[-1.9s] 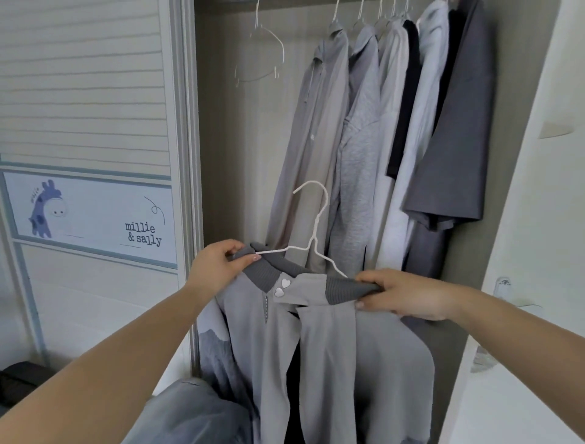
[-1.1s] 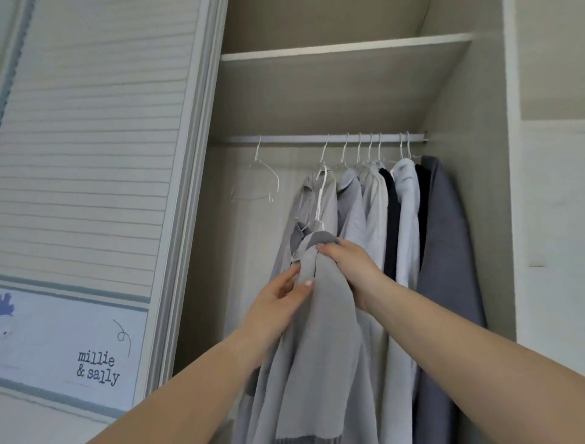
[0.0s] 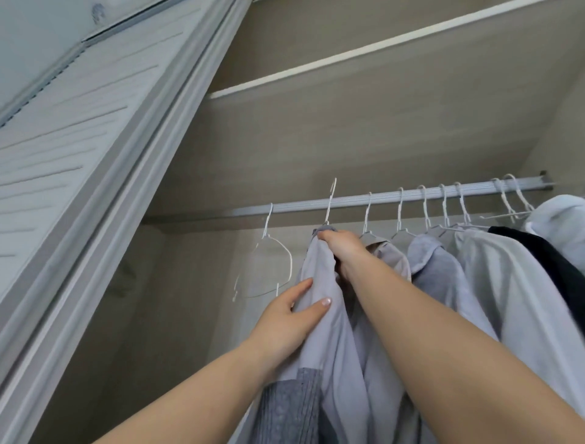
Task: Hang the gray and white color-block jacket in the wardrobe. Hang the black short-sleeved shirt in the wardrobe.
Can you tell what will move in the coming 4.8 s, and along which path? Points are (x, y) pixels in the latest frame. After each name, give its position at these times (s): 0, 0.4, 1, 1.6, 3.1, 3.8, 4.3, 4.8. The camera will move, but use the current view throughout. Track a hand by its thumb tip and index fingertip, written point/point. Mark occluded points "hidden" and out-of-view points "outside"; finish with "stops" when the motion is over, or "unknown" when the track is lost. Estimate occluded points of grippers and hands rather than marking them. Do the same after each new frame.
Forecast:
gray and white color-block jacket: (309, 362) (309, 375) (310, 397) outside outside outside outside hidden
white wire hanger: (327, 222) (326, 240) (327, 231) (327, 231) (327, 231) (327, 231) hidden hidden
left hand: (329, 296)/(313, 273) (321, 324)/(308, 299) (312, 338)/(317, 327) outside unknown
right hand: (319, 237)/(317, 239) (317, 253)/(318, 257) (331, 244)/(341, 242) (292, 438)/(317, 387) unknown

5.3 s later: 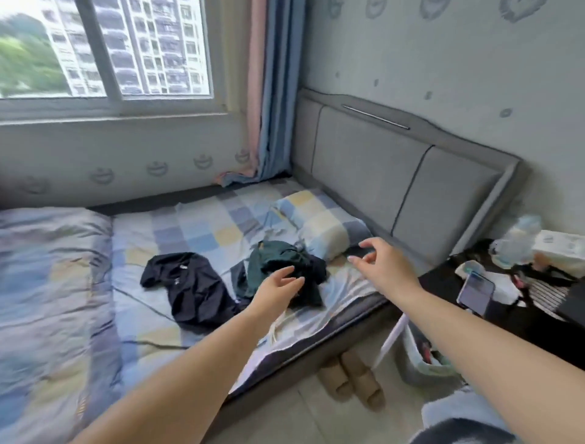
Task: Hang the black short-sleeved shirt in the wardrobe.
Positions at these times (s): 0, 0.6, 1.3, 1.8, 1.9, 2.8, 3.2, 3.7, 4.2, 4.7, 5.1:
black short-sleeved shirt: (192, 291) (192, 291) (192, 291) (195, 284) (193, 278) (159, 266) (156, 292) outside hidden hidden hidden
left hand: (305, 276)/(296, 265) (158, 275)/(156, 275) (175, 294)/(168, 295) (185, 294)/(185, 292) (185, 288)/(184, 286) (177, 243)/(176, 241) (195, 246)/(193, 233) (272, 378)/(265, 363) outside unknown
right hand: (349, 256)/(358, 247) (196, 260)/(206, 257) (187, 286)/(190, 281) (190, 289)/(191, 287) (190, 285)/(189, 282) (178, 252)/(177, 250) (201, 249)/(200, 238) (354, 334)/(347, 328) unknown

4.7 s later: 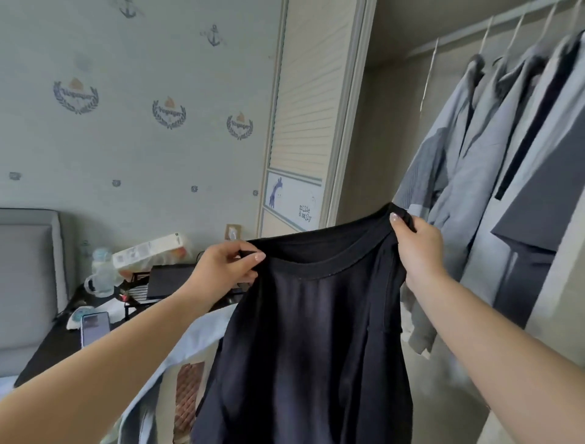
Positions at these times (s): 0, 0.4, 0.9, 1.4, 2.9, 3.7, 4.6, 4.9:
white wire hanger with small hooks: (428, 82) (428, 82) (428, 82) (423, 91) (382, 160) (373, 203) (399, 244) (381, 236)
black short-sleeved shirt: (315, 343) (334, 241) (366, 197) (362, 167) (324, 249) (316, 275) (326, 286) (326, 288)
left hand: (260, 255)/(263, 256) (298, 171)/(304, 175) (347, 140)/(351, 134) (374, 115)/(377, 108) (348, 188)/(349, 179) (338, 213)/(348, 204) (371, 200)/(360, 213) (353, 197)/(340, 208)
right hand: (393, 212)/(392, 229) (402, 169)/(396, 180) (408, 128)/(405, 120) (417, 85)/(435, 79) (416, 150)/(397, 155) (430, 186)/(395, 191) (325, 261)/(326, 259) (339, 303)/(357, 297)

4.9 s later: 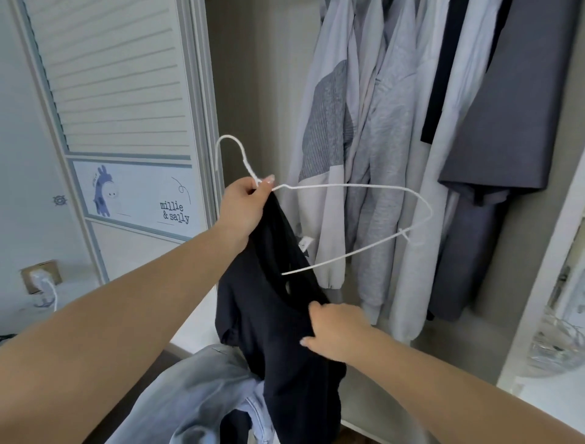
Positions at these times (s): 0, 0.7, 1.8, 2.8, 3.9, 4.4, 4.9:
white wire hanger with small hooks: (320, 220) (303, 256) (301, 252) (279, 150) outside outside (283, 14)
black short-sleeved shirt: (279, 325) (327, 353) (326, 357) (294, 250) (284, 95) (289, 110) (276, 127)
left hand: (271, 176)/(259, 198) (292, 230)/(288, 243) (276, 241)/(263, 252) (289, 207)/(281, 172) (273, 69)/(281, 35) (274, 92)/(284, 63) (261, 116)/(259, 86)
right hand: (300, 333)/(315, 309) (335, 278)/(346, 285) (356, 283)/(353, 278) (279, 165)/(273, 158) outside (286, 6)/(289, 19) (250, 36)/(250, 15)

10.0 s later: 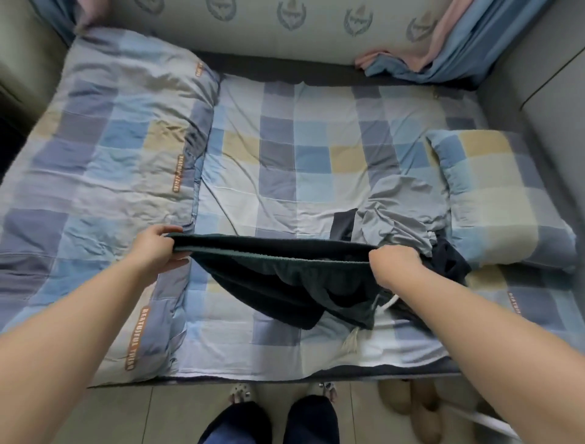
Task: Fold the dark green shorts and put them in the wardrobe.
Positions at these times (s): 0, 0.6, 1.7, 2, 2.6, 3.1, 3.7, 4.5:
dark green shorts: (288, 279) (264, 139) (265, 270) (266, 268) (272, 269) (286, 270) (301, 278) (295, 269)
left hand: (164, 246)/(183, 231) (145, 80)/(166, 54) (219, 377)/(211, 365) (204, 327)/(200, 324) (203, 269)/(199, 260) (227, 231)/(221, 216) (326, 230)/(323, 210) (283, 317)/(278, 329)
right hand: (388, 268)/(382, 270) (383, 115)/(380, 89) (334, 352)/(331, 348) (282, 345)/(284, 347) (203, 326)/(200, 314) (248, 305)/(239, 291) (327, 308)/(330, 285) (320, 321)/(326, 324)

